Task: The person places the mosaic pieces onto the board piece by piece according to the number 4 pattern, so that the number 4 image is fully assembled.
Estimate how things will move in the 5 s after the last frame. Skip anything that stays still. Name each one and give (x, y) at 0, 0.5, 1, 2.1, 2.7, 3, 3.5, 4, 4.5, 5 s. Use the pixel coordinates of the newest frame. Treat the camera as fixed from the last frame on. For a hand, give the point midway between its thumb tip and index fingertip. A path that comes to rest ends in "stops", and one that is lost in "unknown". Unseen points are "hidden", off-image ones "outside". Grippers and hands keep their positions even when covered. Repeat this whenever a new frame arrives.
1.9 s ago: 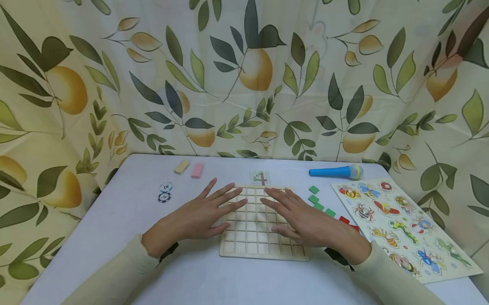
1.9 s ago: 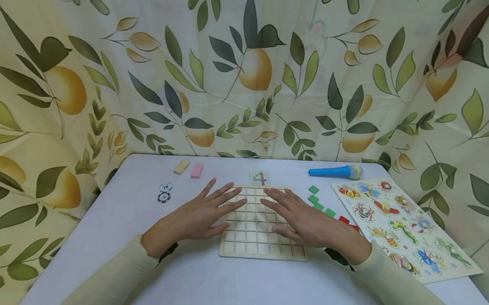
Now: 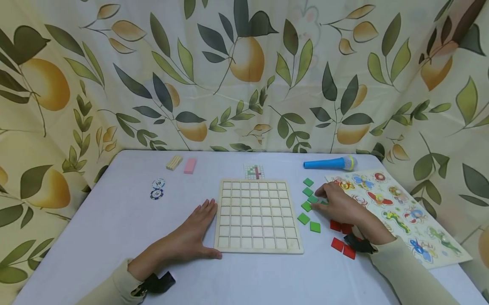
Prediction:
green square mosaic tile: (313, 199) (313, 200) (314, 196) (274, 186) (262, 184) stops
right hand: (320, 199) (322, 202) (322, 198) (284, 187) (273, 187) (277, 183) (327, 175) (320, 188) stops

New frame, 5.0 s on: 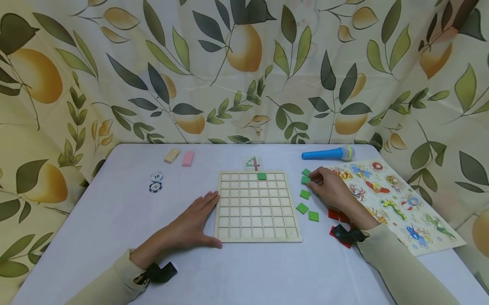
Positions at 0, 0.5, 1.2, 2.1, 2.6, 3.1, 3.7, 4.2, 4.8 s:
green square mosaic tile: (306, 180) (281, 179) (253, 183) stops
green square mosaic tile: (305, 195) (305, 195) (305, 195) (305, 195) (305, 195) (304, 194) (305, 192) (302, 193) (260, 189)
right hand: (316, 180) (292, 182) (263, 183) (316, 179) (316, 191) (316, 194) (316, 194) (312, 194) (270, 190)

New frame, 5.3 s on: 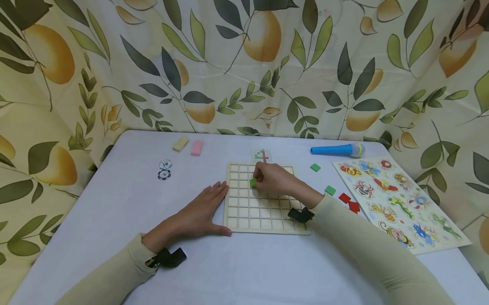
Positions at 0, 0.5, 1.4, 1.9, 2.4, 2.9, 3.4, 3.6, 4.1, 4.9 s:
green square mosaic tile: (311, 202) (311, 202) (311, 202) (311, 202) (311, 202) (311, 201) (311, 201) (311, 201) (309, 200) (250, 192)
right hand: (263, 182) (260, 184) (333, 184) (328, 194) (323, 201) (324, 203) (323, 204) (323, 203) (321, 202) (262, 193)

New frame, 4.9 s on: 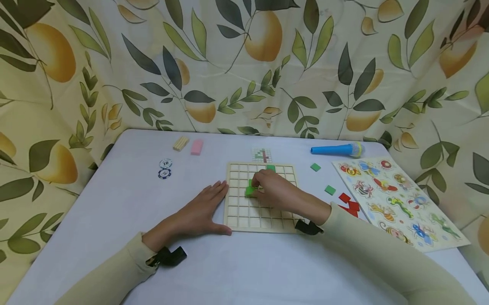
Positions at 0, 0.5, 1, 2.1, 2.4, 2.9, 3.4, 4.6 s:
green square mosaic tile: (330, 190) (330, 190) (330, 190) (330, 190) (330, 190) (330, 190) (330, 187) (246, 200)
right hand: (262, 192) (255, 191) (269, 184) (335, 201) (339, 198) (342, 193) (340, 190) (257, 201)

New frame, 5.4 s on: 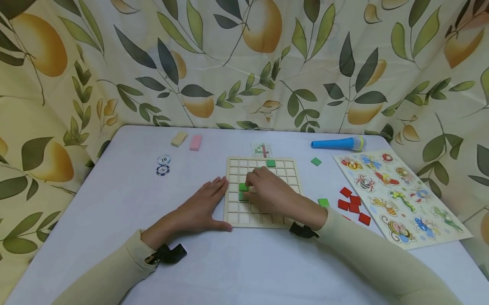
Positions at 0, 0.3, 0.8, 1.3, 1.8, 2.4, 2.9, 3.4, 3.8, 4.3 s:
green square mosaic tile: (323, 202) (323, 202) (323, 202) (324, 203) (324, 202) (325, 198) (311, 194) (266, 194) (255, 196) (253, 197)
right hand: (257, 191) (310, 174) (337, 193) (331, 201) (333, 202) (335, 200) (321, 198) (277, 198) (264, 199) (263, 200)

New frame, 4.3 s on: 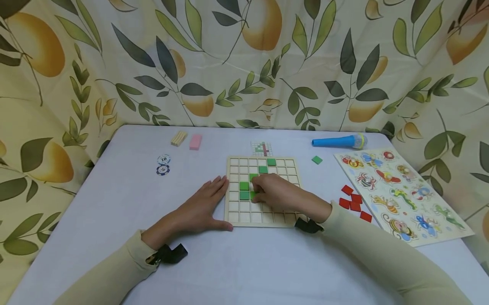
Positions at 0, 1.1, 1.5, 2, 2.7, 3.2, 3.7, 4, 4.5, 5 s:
green square mosaic tile: (317, 159) (317, 159) (317, 159) (317, 159) (302, 159) (278, 190) (266, 196) stops
right hand: (263, 199) (332, 151) (326, 158) (327, 160) (313, 160) (289, 192) (276, 200) (278, 200) (324, 175) (370, 186)

